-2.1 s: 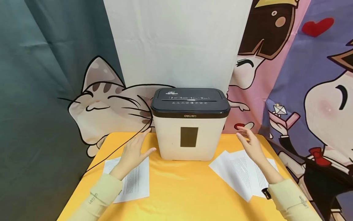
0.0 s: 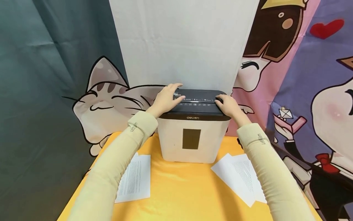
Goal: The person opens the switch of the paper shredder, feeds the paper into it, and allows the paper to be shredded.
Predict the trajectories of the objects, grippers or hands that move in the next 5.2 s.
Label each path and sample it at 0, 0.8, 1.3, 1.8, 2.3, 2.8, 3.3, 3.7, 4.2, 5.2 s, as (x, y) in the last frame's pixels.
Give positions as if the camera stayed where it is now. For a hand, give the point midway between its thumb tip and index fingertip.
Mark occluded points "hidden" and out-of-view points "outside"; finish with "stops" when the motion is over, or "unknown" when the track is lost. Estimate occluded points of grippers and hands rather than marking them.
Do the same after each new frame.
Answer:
left hand: (183, 91) (177, 96) (177, 98) stops

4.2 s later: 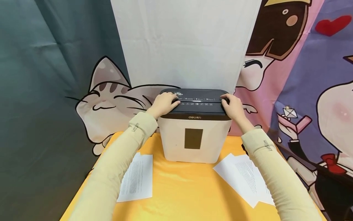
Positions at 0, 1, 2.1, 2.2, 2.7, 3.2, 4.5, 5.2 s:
left hand: (179, 100) (178, 113) (151, 148) (148, 152) (136, 168) (126, 174) (123, 182) (122, 180)
right hand: (222, 98) (220, 117) (179, 159) (176, 162) (162, 174) (154, 182) (154, 180) (168, 171)

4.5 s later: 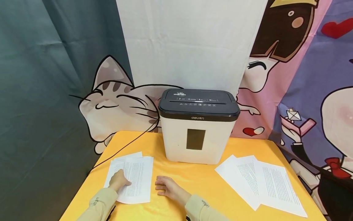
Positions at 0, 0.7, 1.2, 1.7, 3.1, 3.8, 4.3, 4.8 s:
printed white paper sheet: (136, 180) (133, 181) (137, 185) (143, 186) (167, 188) (171, 187) (177, 181) (186, 174)
left hand: (125, 182) (124, 179) (128, 180) (135, 181) (160, 179) (159, 178) (156, 176) (162, 174)
right hand: (156, 180) (170, 172) (181, 169) (184, 171) (180, 181) (185, 180) (192, 177) (201, 172)

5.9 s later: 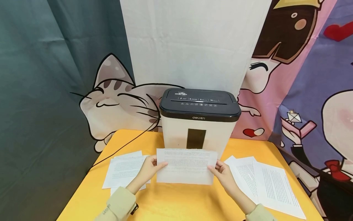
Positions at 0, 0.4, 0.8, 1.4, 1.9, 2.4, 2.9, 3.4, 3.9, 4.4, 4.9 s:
printed white paper sheet: (186, 166) (188, 158) (192, 145) (196, 120) (201, 96) (202, 85) (201, 87) (201, 91) (201, 94) (201, 96) (200, 100)
left hand: (167, 164) (168, 155) (170, 140) (172, 114) (175, 90) (178, 79) (179, 81) (180, 88) (178, 93) stops
right hand: (207, 165) (211, 161) (219, 148) (227, 124) (234, 99) (233, 86) (229, 90) (228, 96) (226, 100) stops

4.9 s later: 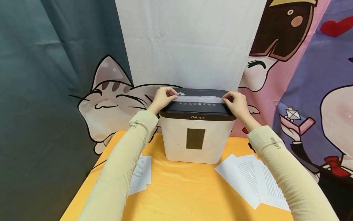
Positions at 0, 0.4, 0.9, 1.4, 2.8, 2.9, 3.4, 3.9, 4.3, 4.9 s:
printed white paper sheet: (141, 171) (141, 171) (141, 171) (141, 171) (141, 171) (141, 171) (141, 171) (141, 171) (126, 175) (131, 174)
left hand: (177, 95) (176, 95) (174, 95) (162, 105) (128, 157) (124, 160) (114, 167) (109, 170) (107, 171) (111, 172)
right hand: (223, 98) (223, 98) (223, 98) (217, 106) (176, 151) (174, 155) (157, 175) (155, 175) (154, 175) (152, 176)

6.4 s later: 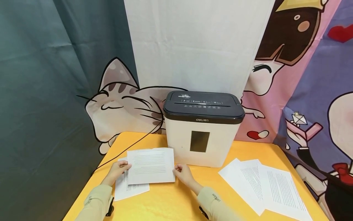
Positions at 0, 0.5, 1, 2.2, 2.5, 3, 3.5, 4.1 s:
printed white paper sheet: (151, 166) (158, 166) (164, 165) (185, 155) (189, 149) (193, 137) (197, 125) (203, 107)
left hand: (130, 166) (135, 166) (141, 165) (159, 152) (161, 146) (162, 138) (164, 124) (168, 106)
right hand: (173, 172) (181, 170) (187, 172) (211, 161) (216, 155) (224, 142) (229, 132) (237, 114)

